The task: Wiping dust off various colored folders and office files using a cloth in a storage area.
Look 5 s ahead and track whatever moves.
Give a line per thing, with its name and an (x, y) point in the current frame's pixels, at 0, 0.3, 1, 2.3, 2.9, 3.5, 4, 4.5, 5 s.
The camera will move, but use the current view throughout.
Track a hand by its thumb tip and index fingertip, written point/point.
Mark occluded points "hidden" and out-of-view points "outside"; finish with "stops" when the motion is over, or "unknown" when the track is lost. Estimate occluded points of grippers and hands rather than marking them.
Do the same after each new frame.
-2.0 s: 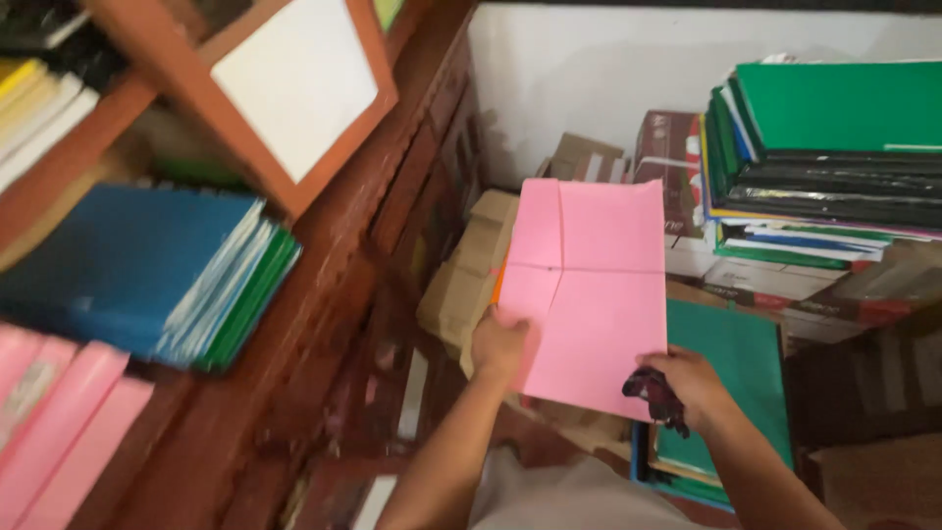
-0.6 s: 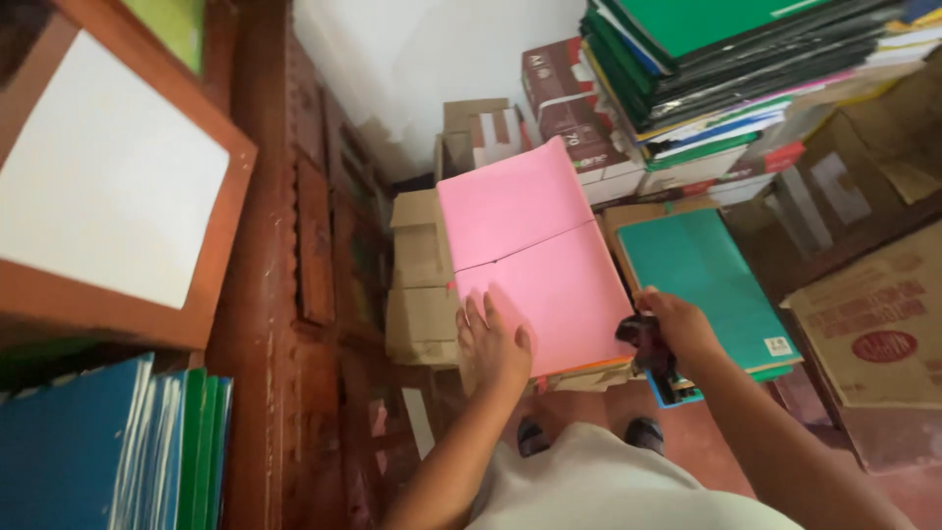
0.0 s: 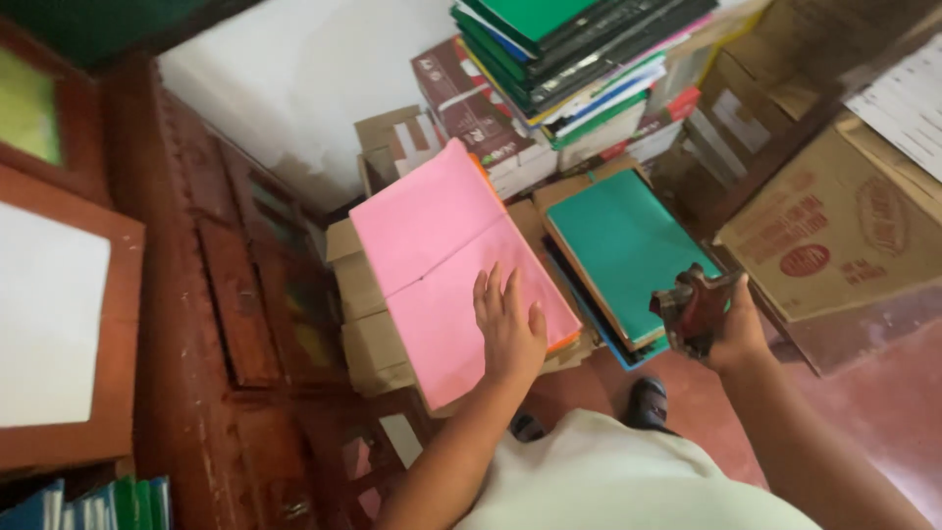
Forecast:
dark red plaid cloth: (692, 309) (728, 299) (764, 262) (712, 258) (673, 211) (635, 225) (585, 192) (600, 207) (707, 248)
left hand: (536, 309)/(519, 270) (594, 287)/(592, 250) (677, 317)/(672, 309) (688, 315)/(642, 274) (661, 296)/(641, 280) (659, 290)/(638, 278) (654, 294)/(632, 283) (652, 294)/(634, 280) (677, 315)/(641, 277)
right hand: (738, 264)/(688, 273) (746, 276)/(729, 280) (734, 266)/(756, 264) (699, 287)/(694, 251) (650, 224)/(648, 195) (628, 257)/(606, 233) (567, 209)/(556, 190) (584, 227)/(572, 201) (701, 266)/(690, 237)

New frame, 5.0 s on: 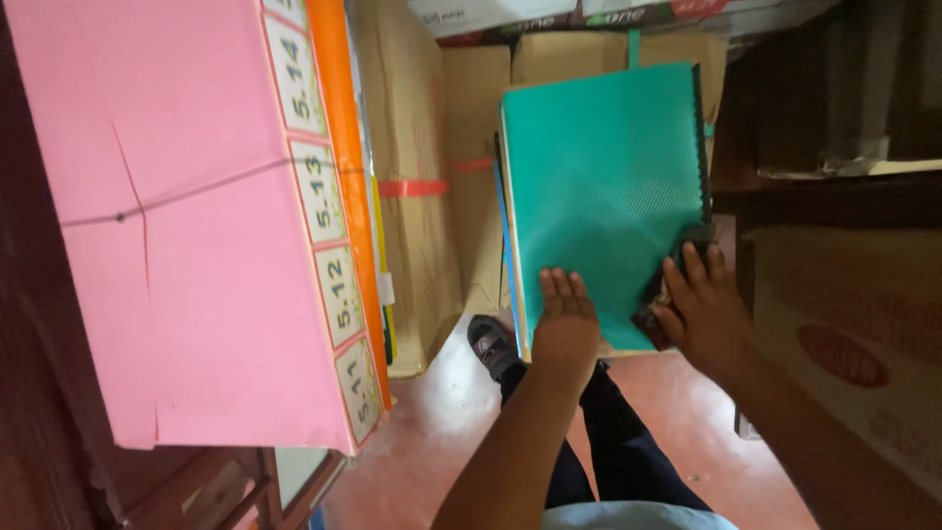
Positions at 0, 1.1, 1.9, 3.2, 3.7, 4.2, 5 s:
teal spiral-bound folder: (608, 209) (608, 209) (608, 209) (608, 209) (608, 209) (608, 234) (612, 309)
dark red plaid cloth: (677, 287) (663, 298) (567, 158) (677, 294) (705, 324) (687, 359) (687, 420)
left hand: (597, 337)/(575, 277) (600, 328)/(566, 278) (586, 307)/(568, 275) (604, 336)/(566, 278) (609, 342)/(568, 282) (559, 337)/(508, 311) (549, 390)/(540, 362)
right hand: (654, 307)/(664, 260) (618, 322)/(642, 272) (530, 190)/(531, 134) (655, 304)/(682, 252) (705, 316)/(726, 262) (673, 338)/(703, 300) (690, 392)/(686, 369)

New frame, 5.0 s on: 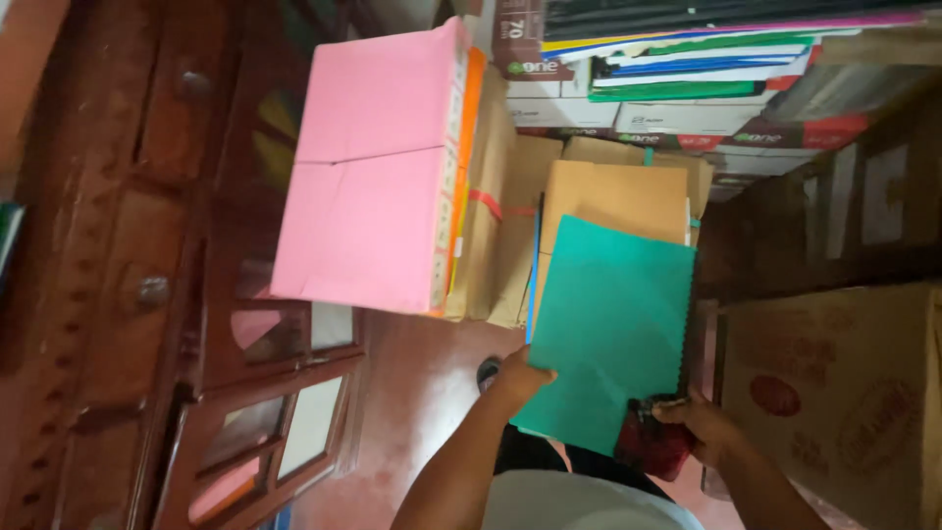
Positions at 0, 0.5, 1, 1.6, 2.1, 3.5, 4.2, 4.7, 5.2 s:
teal spiral-bound folder: (608, 336) (562, 309) (436, 296) (368, 165) (392, 160) (369, 165) (372, 179) stops
dark red plaid cloth: (653, 437) (624, 437) (530, 409) (435, 278) (460, 255) (439, 256) (539, 308) (594, 363) (659, 402)
left hand: (549, 378)/(546, 360) (492, 411)/(481, 412) (356, 381)/(348, 350) (297, 234)/(298, 207) (335, 214)/(308, 169) (325, 223)/(316, 181) (341, 232)/(322, 175) (408, 265)/(429, 247) (510, 326)/(541, 327)
right hand: (659, 412)/(659, 399) (625, 413)/(626, 371) (526, 378)/(525, 330) (416, 252)/(462, 197) (459, 231)/(489, 203) (462, 242)/(465, 193) (543, 317)/(564, 293) (633, 375)/(629, 355) (736, 403)/(698, 382)

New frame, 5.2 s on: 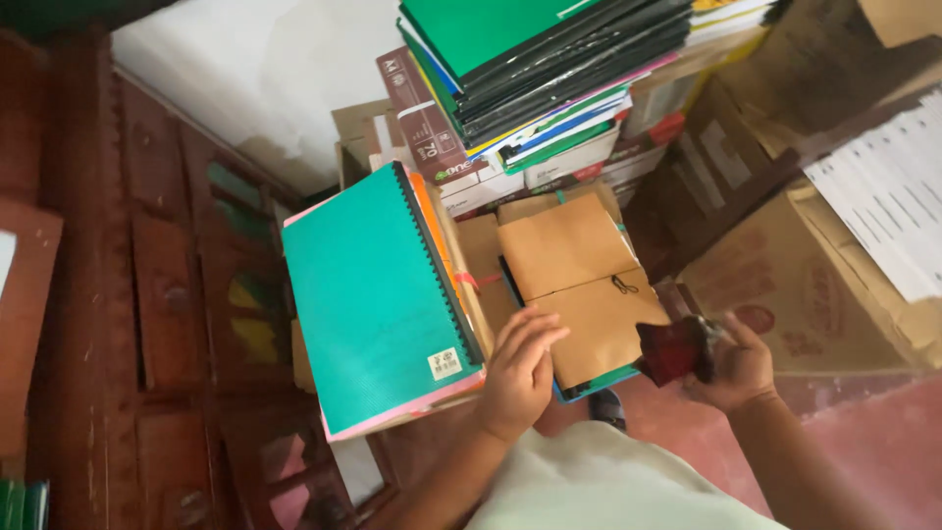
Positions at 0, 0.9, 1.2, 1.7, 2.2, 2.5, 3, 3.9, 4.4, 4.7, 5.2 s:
dark red plaid cloth: (676, 350) (690, 326) (702, 277) (636, 314) (610, 291) (601, 335) (578, 314) (538, 280) (516, 248) (563, 198) (549, 262)
left hand: (546, 341)/(570, 327) (584, 412)/(562, 381) (590, 379)/(570, 345) (591, 344)/(580, 323) (557, 369)/(560, 327) (570, 364)/(566, 340) (570, 341)/(551, 308) (579, 336)/(559, 319) (575, 340)/(560, 321) (574, 350)/(559, 324) (577, 343)/(558, 324)
right hand: (726, 318)/(691, 319) (717, 317)/(684, 299) (709, 295)/(704, 254) (631, 344)/(628, 311) (606, 318)/(598, 289) (612, 364)/(590, 349) (580, 350)/(561, 332) (547, 308)/(531, 290) (520, 275)/(508, 261) (553, 219)/(549, 198) (546, 290)/(535, 264)

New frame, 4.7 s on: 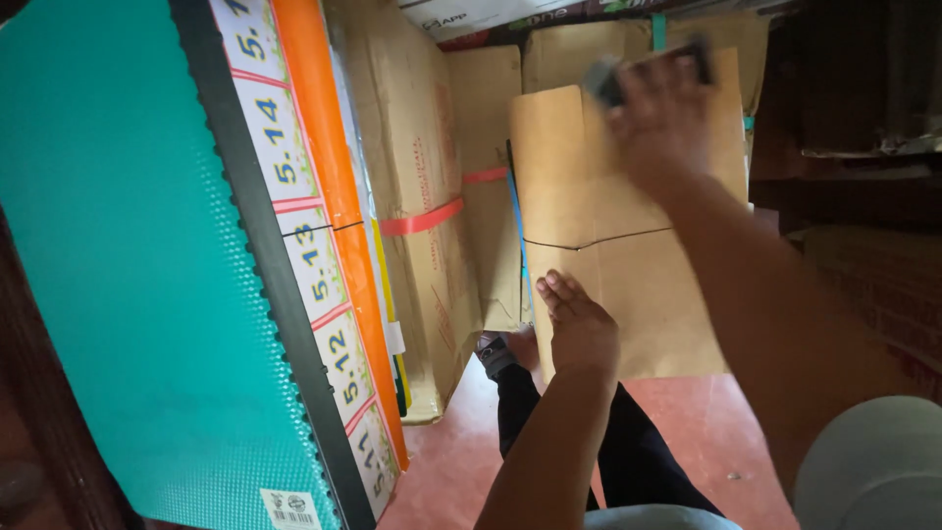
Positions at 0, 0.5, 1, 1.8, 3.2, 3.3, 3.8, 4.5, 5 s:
dark red plaid cloth: (651, 77) (583, 195) (693, 270) (586, 223) (573, 189) (571, 159) (691, 105) (715, 289) (741, 302)
left hand: (578, 322)/(569, 282) (586, 313)/(567, 280) (585, 308)/(570, 278) (586, 339)/(576, 306) (590, 318)/(568, 288) (586, 319)/(568, 288) (590, 318)/(570, 288) (601, 310)/(577, 283) (587, 315)/(557, 293)
right hand: (617, 117)/(625, 71) (563, 239)/(557, 195) (660, 305)/(669, 263) (571, 276)/(557, 241) (559, 234)/(549, 198) (558, 205)/(549, 168) (674, 137)/(703, 89) (703, 316)/(732, 278) (723, 319)/(766, 285)

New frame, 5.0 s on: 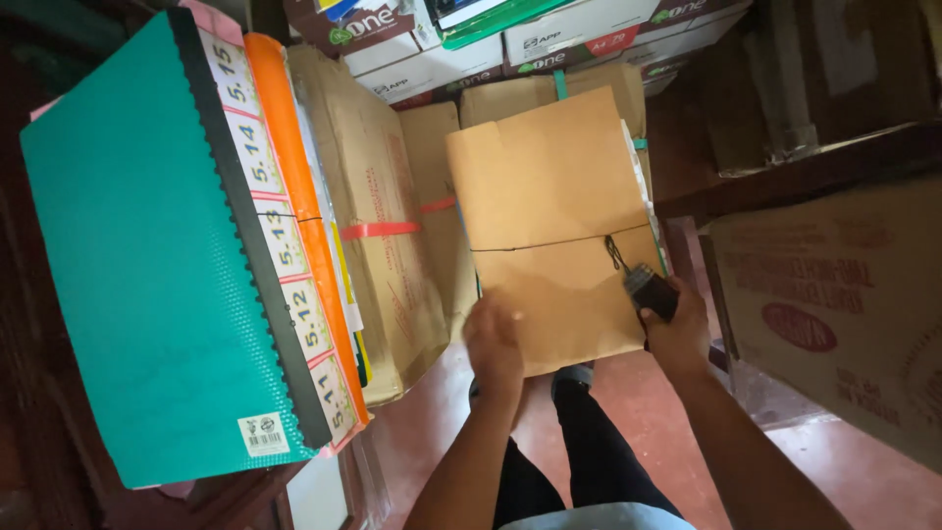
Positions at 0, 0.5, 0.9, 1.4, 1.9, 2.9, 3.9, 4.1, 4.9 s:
brown envelope folder with cord: (553, 238) (565, 262) (559, 291) (557, 345) (549, 421) outside outside (71, 278) (101, 253)
dark red plaid cloth: (652, 293) (666, 343) (661, 359) (637, 406) (635, 488) outside (211, 384) (230, 287) (269, 288)
left hand: (524, 315)/(497, 300) (521, 334)/(500, 328) (512, 364)/(498, 348) (493, 399)/(485, 367) (454, 489)/(446, 441) outside outside/(28, 373) (85, 325)/(60, 297) (157, 317)/(137, 266)
right hand: (640, 309)/(668, 276) (636, 316)/(644, 321) (639, 343)/(642, 342) (638, 389)/(633, 384) (640, 479)/(636, 448) outside (174, 372)/(196, 325) (230, 309)/(234, 264) (261, 314)/(275, 260)

